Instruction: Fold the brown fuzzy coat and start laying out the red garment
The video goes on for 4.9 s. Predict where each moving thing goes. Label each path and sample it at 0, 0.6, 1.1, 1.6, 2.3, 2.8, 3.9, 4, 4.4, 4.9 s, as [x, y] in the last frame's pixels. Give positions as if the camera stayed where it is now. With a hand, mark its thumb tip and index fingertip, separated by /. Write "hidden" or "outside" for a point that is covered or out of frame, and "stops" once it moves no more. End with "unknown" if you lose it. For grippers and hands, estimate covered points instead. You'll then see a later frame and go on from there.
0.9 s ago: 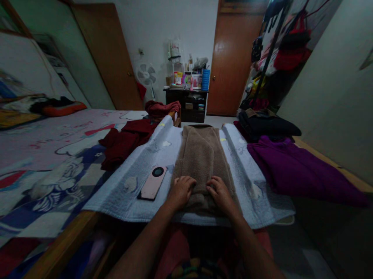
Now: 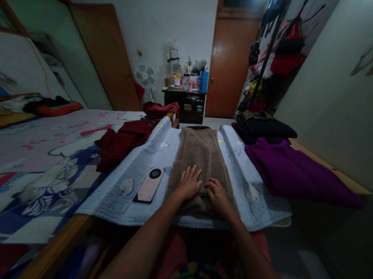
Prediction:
left hand: [200, 182]/[200, 171] [198, 172]/[191, 163] [196, 170]/[195, 163] [201, 168]/[196, 159] [198, 170]/[196, 161] [199, 183]/[201, 174] [201, 187]/[199, 172] stops
right hand: [209, 189]/[204, 187] [209, 189]/[204, 187] [209, 189]/[204, 187] [209, 189]/[204, 187] [208, 189]/[204, 187] [208, 189]/[204, 186] [205, 174]/[203, 166] [204, 170]/[204, 162] [202, 159]/[205, 154] [202, 168]/[204, 160]

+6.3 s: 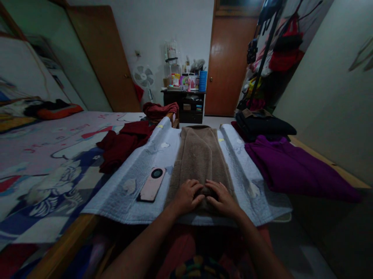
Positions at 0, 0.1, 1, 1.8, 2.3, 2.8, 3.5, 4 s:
left hand: [203, 197]/[205, 189] [204, 206]/[205, 189] [199, 213]/[205, 188] [198, 201]/[202, 188] [198, 193]/[201, 183] stops
right hand: [208, 198]/[204, 185] [208, 202]/[204, 185] [210, 212]/[204, 185] [207, 208]/[202, 186] [205, 194]/[204, 186] [205, 193]/[204, 185] [206, 193]/[204, 185] [209, 196]/[203, 181]

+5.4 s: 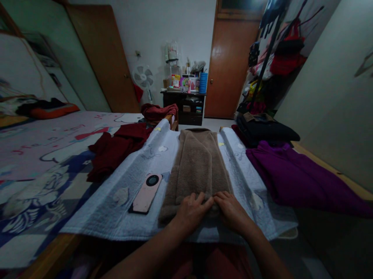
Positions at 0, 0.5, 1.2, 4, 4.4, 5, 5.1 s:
brown fuzzy coat: [199, 172] [200, 172] [200, 173] [200, 136] [200, 135] [201, 141] [201, 142]
left hand: [205, 208]/[213, 199] [204, 205]/[211, 197] [204, 204]/[211, 195] [203, 117]/[208, 116] [202, 116]/[205, 114] [200, 126]/[201, 125] [200, 127]/[201, 126]
right hand: [221, 212]/[211, 204] [234, 196]/[228, 189] [207, 150]/[202, 153] [218, 132]/[214, 134] [222, 131]/[216, 134] [217, 137]/[214, 138] [217, 138]/[214, 138]

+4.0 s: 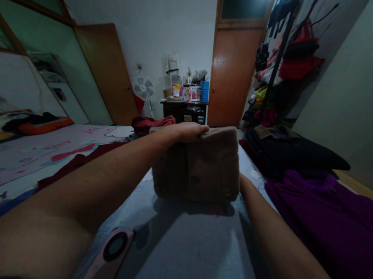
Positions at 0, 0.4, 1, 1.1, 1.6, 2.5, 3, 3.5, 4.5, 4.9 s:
left hand: [199, 140]/[207, 136] [201, 134]/[204, 130] [199, 143]/[201, 142] [199, 145]/[200, 144] [199, 142]/[201, 141] [200, 167]/[198, 157] [196, 165]/[198, 158] [191, 157]/[193, 152] [198, 157]/[199, 153] [196, 159]/[198, 154]
right hand: [222, 157]/[217, 159] [229, 156]/[220, 158] [221, 162]/[217, 162] [221, 163]/[217, 163] [222, 164]/[217, 164] [221, 165]/[218, 157] [204, 160]/[200, 149] [197, 165]/[196, 160] [197, 164]/[196, 160] [204, 164]/[205, 159]

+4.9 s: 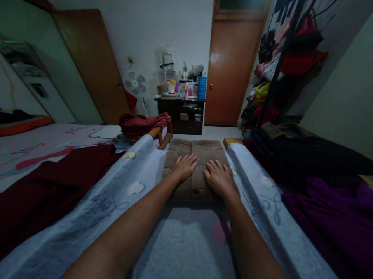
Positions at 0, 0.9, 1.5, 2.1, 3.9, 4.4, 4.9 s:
brown fuzzy coat: [198, 170] [198, 170] [198, 170] [198, 172] [199, 195] outside outside
left hand: [196, 164]/[197, 157] [191, 174]/[188, 165] [189, 173]/[186, 166] [169, 166]/[171, 164] [153, 167]/[164, 166] outside outside
right hand: [206, 171]/[207, 164] [196, 172]/[194, 164] [196, 173]/[195, 165] [230, 166]/[226, 169] [246, 180]/[236, 182] outside outside

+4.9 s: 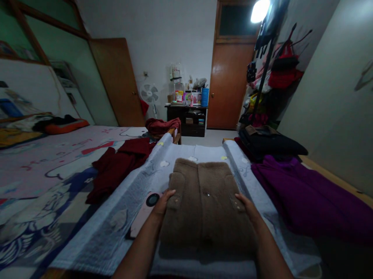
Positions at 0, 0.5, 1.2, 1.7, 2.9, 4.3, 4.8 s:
left hand: [176, 191]/[179, 188] [196, 185]/[198, 173] [198, 183]/[197, 172] [199, 178]/[193, 167] [203, 178]/[204, 170] [197, 189]/[200, 179] [194, 197]/[195, 186]
right hand: [234, 196]/[231, 193] [214, 183]/[212, 170] [204, 188]/[202, 178] [203, 188]/[203, 179] [210, 177]/[214, 167] [201, 192]/[205, 183] [202, 198]/[200, 190]

